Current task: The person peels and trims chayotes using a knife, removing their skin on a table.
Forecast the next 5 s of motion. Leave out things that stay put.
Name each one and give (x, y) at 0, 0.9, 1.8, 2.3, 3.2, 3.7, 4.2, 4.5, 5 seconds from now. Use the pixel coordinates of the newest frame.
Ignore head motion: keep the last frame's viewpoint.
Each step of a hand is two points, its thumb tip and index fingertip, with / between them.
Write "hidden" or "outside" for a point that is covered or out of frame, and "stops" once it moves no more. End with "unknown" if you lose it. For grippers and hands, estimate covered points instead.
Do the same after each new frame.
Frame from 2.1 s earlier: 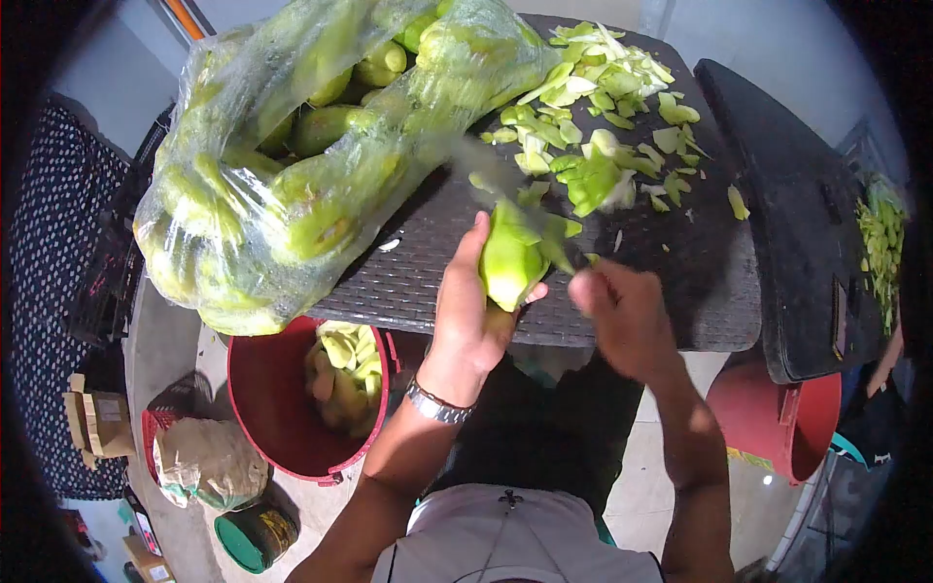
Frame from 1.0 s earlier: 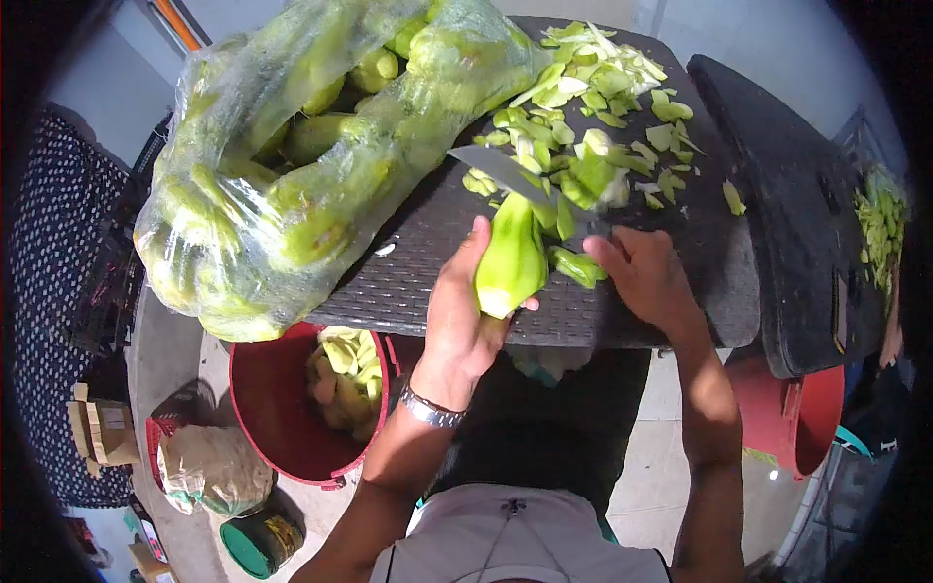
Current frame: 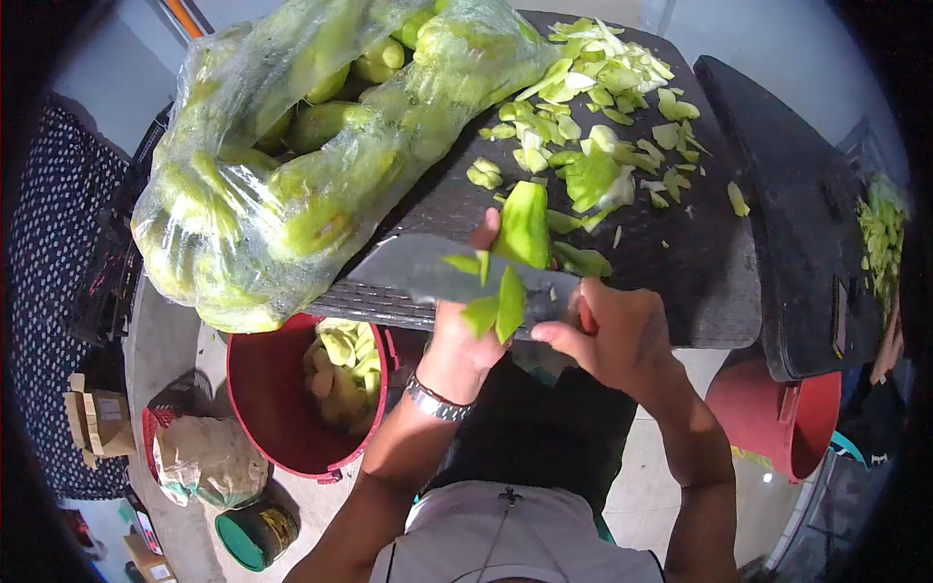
large knife with red-brown handle: (488, 283) (513, 259) (476, 284) (510, 236) (475, 282) (480, 290) (510, 243) (586, 160) (499, 258)
green chayote: (522, 238) (529, 253) (518, 230) (523, 262) (519, 233) (519, 239) (511, 259) (513, 266) (513, 272)
left hand: (472, 224)/(519, 216) (482, 236)/(512, 226) (490, 206)/(530, 217) (481, 240)/(518, 235) (487, 207)/(539, 216) (487, 220)/(531, 219) (461, 230)/(522, 212) (470, 229)/(547, 219) (463, 250)/(527, 237)
right hand: (537, 336)/(595, 326) (554, 310)/(602, 297) (525, 333)/(581, 321) (549, 291)/(597, 282) (521, 338)/(575, 320) (537, 336)/(592, 321) (550, 304)/(597, 291) (607, 214)/(627, 246) (553, 299)/(594, 287)

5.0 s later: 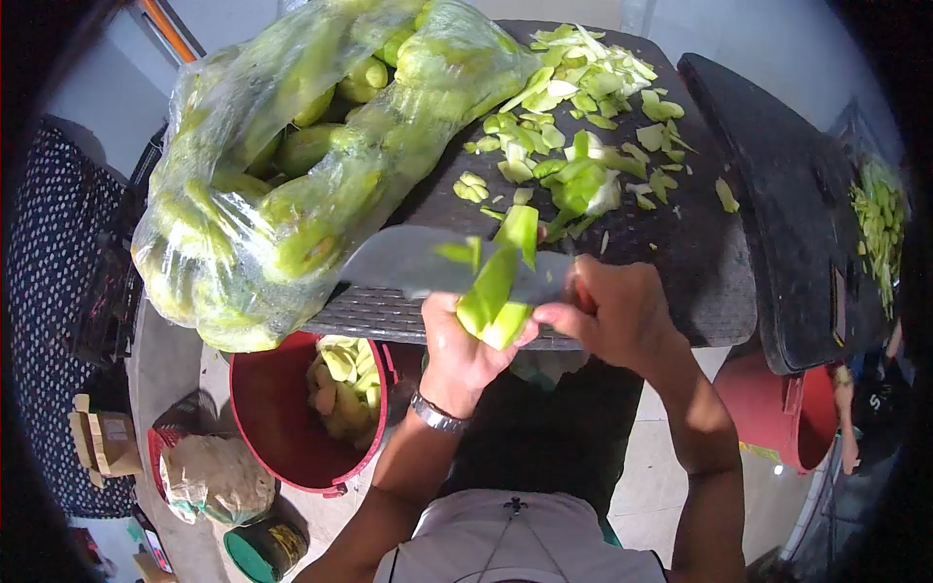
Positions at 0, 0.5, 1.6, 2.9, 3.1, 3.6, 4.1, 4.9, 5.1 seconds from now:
large knife with red-brown handle: (484, 271) (606, 181) (587, 225) (523, 252) (525, 253) (510, 272) (515, 283) (540, 300) (564, 309)
green chayote: (499, 284) (494, 270) (499, 272) (510, 276) (511, 276) (515, 288) (515, 296) (546, 292) (546, 285)
left hand: (448, 265)/(511, 249) (465, 245)/(524, 246) (474, 220)/(494, 224) (478, 243)/(506, 233) (477, 242)/(505, 235) (472, 238)/(502, 243) (462, 238)/(482, 236) (549, 329)/(543, 268) (555, 305)/(557, 255)
right hand: (538, 308)/(580, 294) (642, 171)/(626, 237) (615, 272)/(559, 292) (558, 336)/(543, 274) (555, 338)/(543, 275) (537, 351)/(535, 281) (539, 339)/(527, 290) (561, 342)/(579, 280) (565, 337)/(583, 277)

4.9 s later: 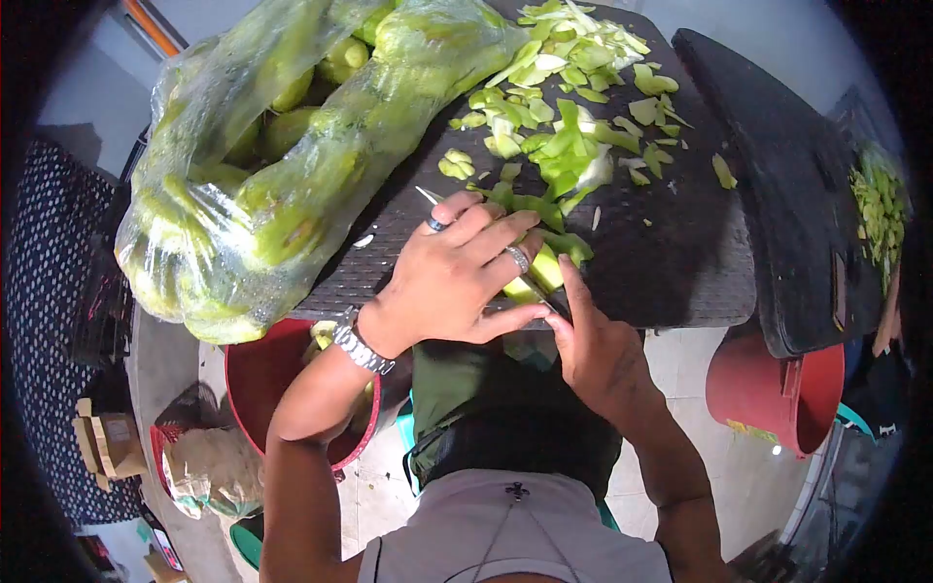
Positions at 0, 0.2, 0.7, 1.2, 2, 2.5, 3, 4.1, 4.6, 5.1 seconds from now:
large knife with red-brown handle: (528, 280) (554, 289) (561, 277) (555, 288) (612, 256) (548, 267) (551, 265) (525, 269) (536, 259) (537, 254)
green chayote: (534, 271) (533, 264) (545, 260) (538, 264) (513, 229) (475, 229) (486, 242) (483, 247) (503, 254) (514, 258)
left hand: (537, 310)/(530, 246) (542, 285)/(544, 233) (562, 262)/(570, 208) (554, 254)/(558, 203) (520, 259)/(493, 225) (434, 190)/(479, 177) (445, 199)/(487, 192) (455, 207)/(489, 203) (464, 205)/(504, 199) (472, 204)/(511, 203)
right hand: (551, 323)/(569, 258) (555, 318)/(573, 255) (565, 305)/(590, 253) (557, 306)/(585, 272) (615, 290)/(605, 289) (566, 323)/(576, 250) (564, 324)/(581, 249) (546, 322)/(554, 257) (549, 317)/(559, 254) (552, 314)/(560, 248)

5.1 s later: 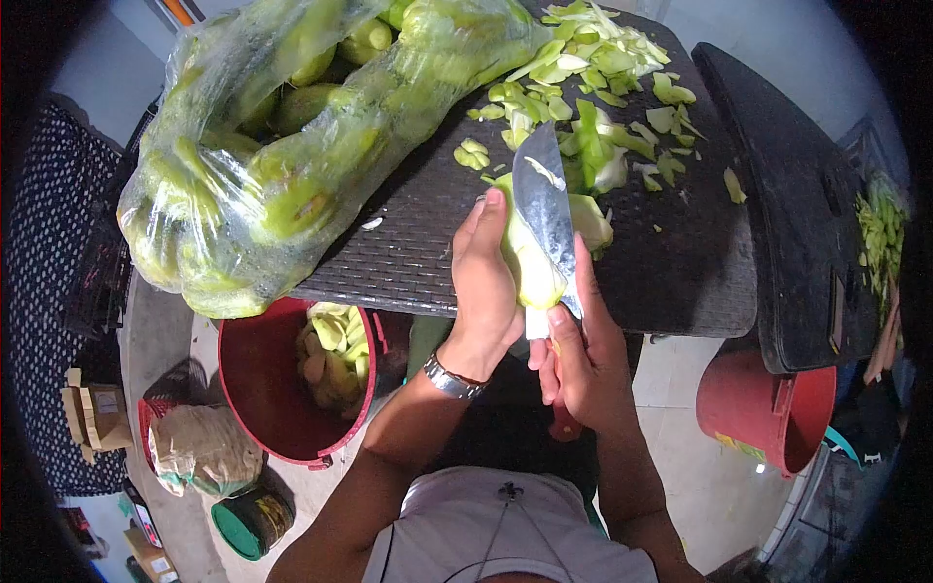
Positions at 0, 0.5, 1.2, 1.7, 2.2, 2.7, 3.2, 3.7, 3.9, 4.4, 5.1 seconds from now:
large knife with red-brown handle: (551, 248) (504, 259) (476, 266) (471, 282) (488, 254) (604, 175) (592, 179) (548, 289) (543, 290) (533, 296) (506, 282)
green chayote: (528, 251) (479, 211) (504, 229) (495, 239) (514, 249) (481, 224) (470, 225) (475, 219) (479, 223) (485, 225) (482, 217)
left hand: (491, 193)/(529, 195) (413, 170)/(471, 158) (426, 191)/(502, 188) (419, 214)/(498, 202) (460, 228)/(514, 207) (430, 177)/(491, 179) (432, 175)/(488, 176) (438, 162)/(486, 166) (446, 171)/(489, 172) (454, 176)/(516, 183) (423, 179)/(491, 176)
right hand: (562, 308)/(574, 244) (554, 369)/(547, 304) (530, 359)/(522, 299) (522, 357)/(540, 275) (529, 326)/(556, 237) (629, 223)/(574, 276) (603, 200)/(587, 193) (577, 343)/(576, 284) (569, 345)/(570, 285) (555, 349)/(560, 293) (544, 372)/(533, 316)

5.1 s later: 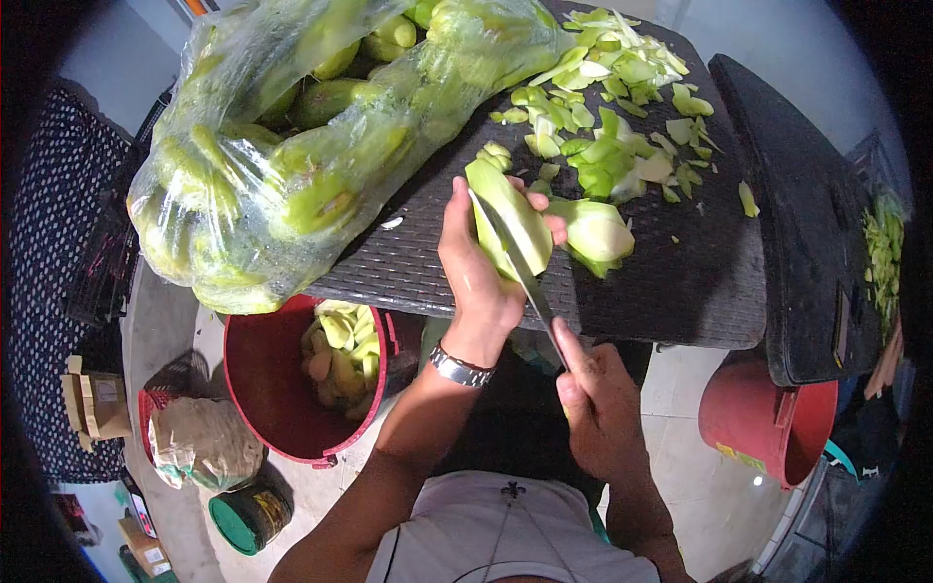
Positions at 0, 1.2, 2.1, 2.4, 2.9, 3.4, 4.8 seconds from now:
large knife with red-brown handle: (531, 289) (520, 280) (573, 294) (564, 299) (564, 295) (678, 167) (674, 150)
green chayote: (509, 222) (535, 252) (512, 230) (527, 242) (530, 242) (477, 265) hidden
peeled chayote half: (595, 230) (595, 230) (595, 230) (595, 230) (595, 230) (595, 230) (562, 228)
left hand: (450, 180)/(519, 181) (474, 237)/(521, 214) (479, 181)/(529, 183) (503, 194)/(560, 208) (505, 198)/(568, 212) (467, 228)/(504, 214) (531, 202)/(565, 200)
right hand: (565, 379)/(557, 323) (551, 366)/(551, 313) (598, 358)/(600, 306) (587, 359)/(588, 309) (588, 345)/(583, 298) (687, 211)/(696, 163) (653, 177)/(662, 185)

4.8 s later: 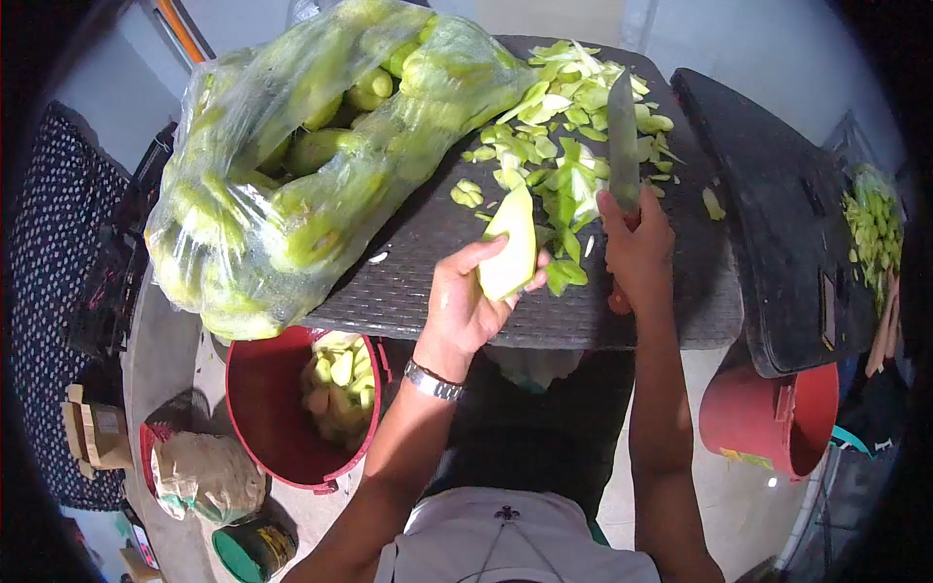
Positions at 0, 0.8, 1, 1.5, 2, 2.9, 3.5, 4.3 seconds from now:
large knife with red-brown handle: (624, 168) (560, 284) (556, 285) (548, 280) (530, 303) (499, 306) (491, 308) (491, 291)
peeled chayote half: (509, 245) (486, 233) (489, 237) (506, 260) (491, 250) (481, 235) (497, 255) (513, 284)
left hand: (492, 229)/(525, 225) (457, 205)/(495, 199) (459, 211)/(497, 197) (488, 234)/(522, 227) (467, 222)/(513, 223) (441, 203)/(493, 172) (460, 217)/(515, 227) (470, 259)/(524, 261)
right hand: (605, 195)/(617, 201) (571, 350)/(589, 286) (562, 355)/(581, 297) (562, 338)/(577, 276) (543, 364)/(555, 300) (542, 384)/(536, 333) (535, 380)/(540, 321) (531, 356)/(554, 287)

